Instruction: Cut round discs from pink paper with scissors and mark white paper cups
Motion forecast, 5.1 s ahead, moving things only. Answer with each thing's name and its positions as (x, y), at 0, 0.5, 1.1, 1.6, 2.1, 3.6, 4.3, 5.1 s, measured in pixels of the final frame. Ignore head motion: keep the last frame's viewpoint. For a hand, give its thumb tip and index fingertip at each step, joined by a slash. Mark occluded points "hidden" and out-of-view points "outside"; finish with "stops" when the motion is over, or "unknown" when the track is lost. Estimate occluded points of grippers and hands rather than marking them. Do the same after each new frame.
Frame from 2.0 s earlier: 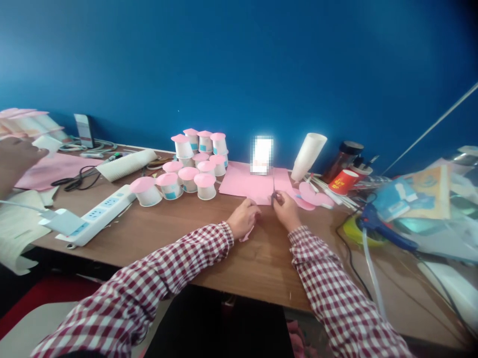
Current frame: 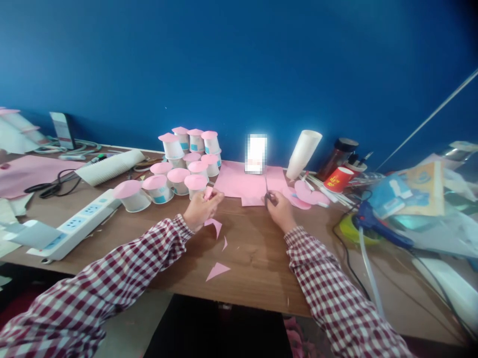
bunch of pink paper scraps: (209, 196) (229, 224) (220, 228) (221, 228) (227, 240) (222, 234) (250, 190) (252, 196)
left hand: (224, 193)/(221, 198) (232, 223)/(235, 219) (231, 239)/(225, 235) (229, 237)/(226, 236) (224, 241)/(228, 243) (233, 238)/(232, 237) (247, 173)/(245, 183) (250, 183)/(252, 183)
right hand: (264, 197)/(266, 192) (264, 198)/(266, 193) (264, 197)/(266, 193) (264, 197)/(266, 193) (264, 197)/(266, 193) (264, 198)/(266, 193) (262, 195)/(267, 183) (266, 197)/(271, 181)

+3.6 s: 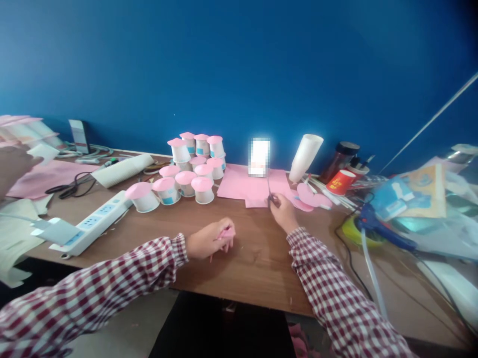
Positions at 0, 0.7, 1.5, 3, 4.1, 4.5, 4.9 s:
scissors: (271, 196) (274, 191) (273, 193) (282, 192) stops
bunch of pink paper scraps: (227, 234) (253, 192) (256, 198) (252, 197) (254, 196) (254, 198) (257, 194)
left hand: (237, 237)/(236, 237) (250, 176)/(248, 185) (253, 186)/(255, 185) (245, 178)/(253, 185) (254, 178)/(257, 188) (256, 186)/(258, 182) (257, 186)/(259, 182)
right hand: (267, 200)/(268, 195) (264, 197)/(270, 186) (268, 199)/(274, 184) (271, 194)/(281, 183) (272, 195)/(279, 185) stops

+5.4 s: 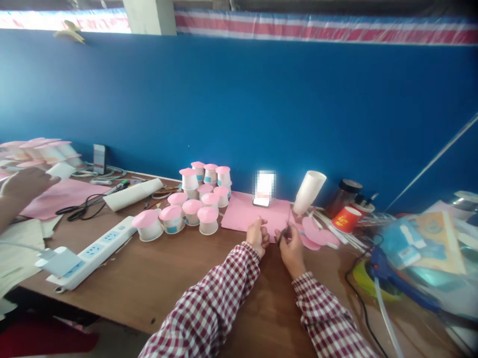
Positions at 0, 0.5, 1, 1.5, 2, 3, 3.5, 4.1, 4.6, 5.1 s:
bunch of pink paper scraps: (263, 233) (269, 230) (260, 231) (263, 233) (268, 232) (264, 238) (100, 356) hidden hidden hidden
left hand: (259, 214)/(266, 221) (269, 221)/(269, 220) (261, 215)/(262, 227) (260, 213)/(264, 228) (264, 216)/(269, 223) (263, 216)/(269, 226) (116, 312)/(103, 357) outside (249, 241)/(251, 239) (249, 222)/(249, 221)

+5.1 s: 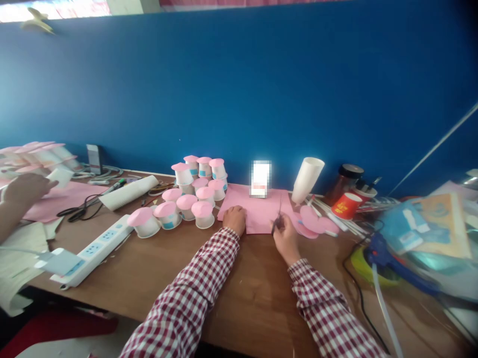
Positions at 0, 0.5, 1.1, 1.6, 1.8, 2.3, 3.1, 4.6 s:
left hand: (245, 214)/(246, 213) (242, 216)/(244, 217) (225, 201)/(230, 196) (235, 216)/(238, 216) (240, 221)/(243, 220) (242, 224)/(246, 221) (246, 219)/(248, 212) (252, 219)/(253, 223)

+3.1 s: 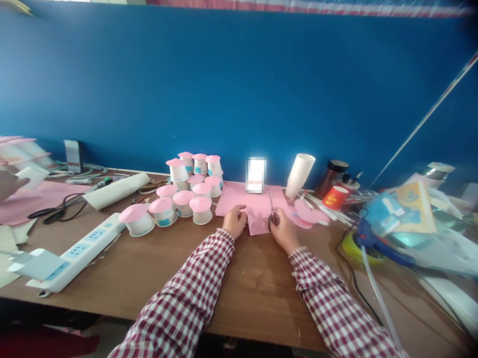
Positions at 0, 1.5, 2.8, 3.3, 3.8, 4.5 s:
scissors: (273, 215) (270, 215) (285, 214) (274, 214) stops
small pink paper sheet: (258, 221) (258, 222) (262, 210) (255, 214) (254, 213) (255, 221)
left hand: (245, 213)/(246, 206) (250, 212)/(251, 216) (255, 211)/(254, 209) (249, 210)/(248, 212) (247, 209)/(245, 211) (251, 213)/(247, 205)
right hand: (268, 218)/(271, 209) (265, 218)/(267, 209) (276, 212)/(281, 206) (267, 217)/(273, 208) stops

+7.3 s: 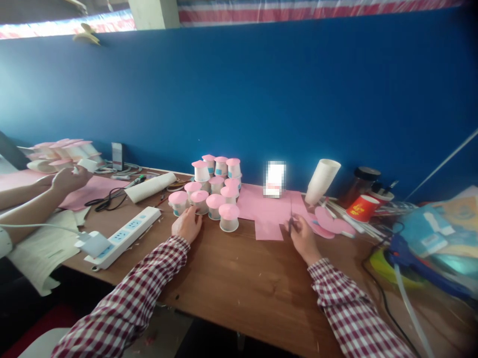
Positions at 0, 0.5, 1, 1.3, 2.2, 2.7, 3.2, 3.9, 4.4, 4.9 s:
white paper cup with pink disc: (199, 202) (207, 193) stops
white paper cup with pink disc: (215, 207) (215, 207) (214, 204) (213, 204) (213, 204) (202, 207) stops
white paper cup with pink disc: (229, 218) (229, 218) (229, 218) (229, 218) (229, 218) (229, 218) (229, 218) (224, 213) (219, 208) hidden
left hand: (201, 215)/(200, 210) (200, 211)/(207, 203) (218, 214)/(208, 202) (216, 213)/(208, 204) (216, 213)/(207, 206) (205, 214)/(198, 210) (199, 217)/(194, 208) (229, 233)/(233, 221) (234, 223)/(236, 212) unknown

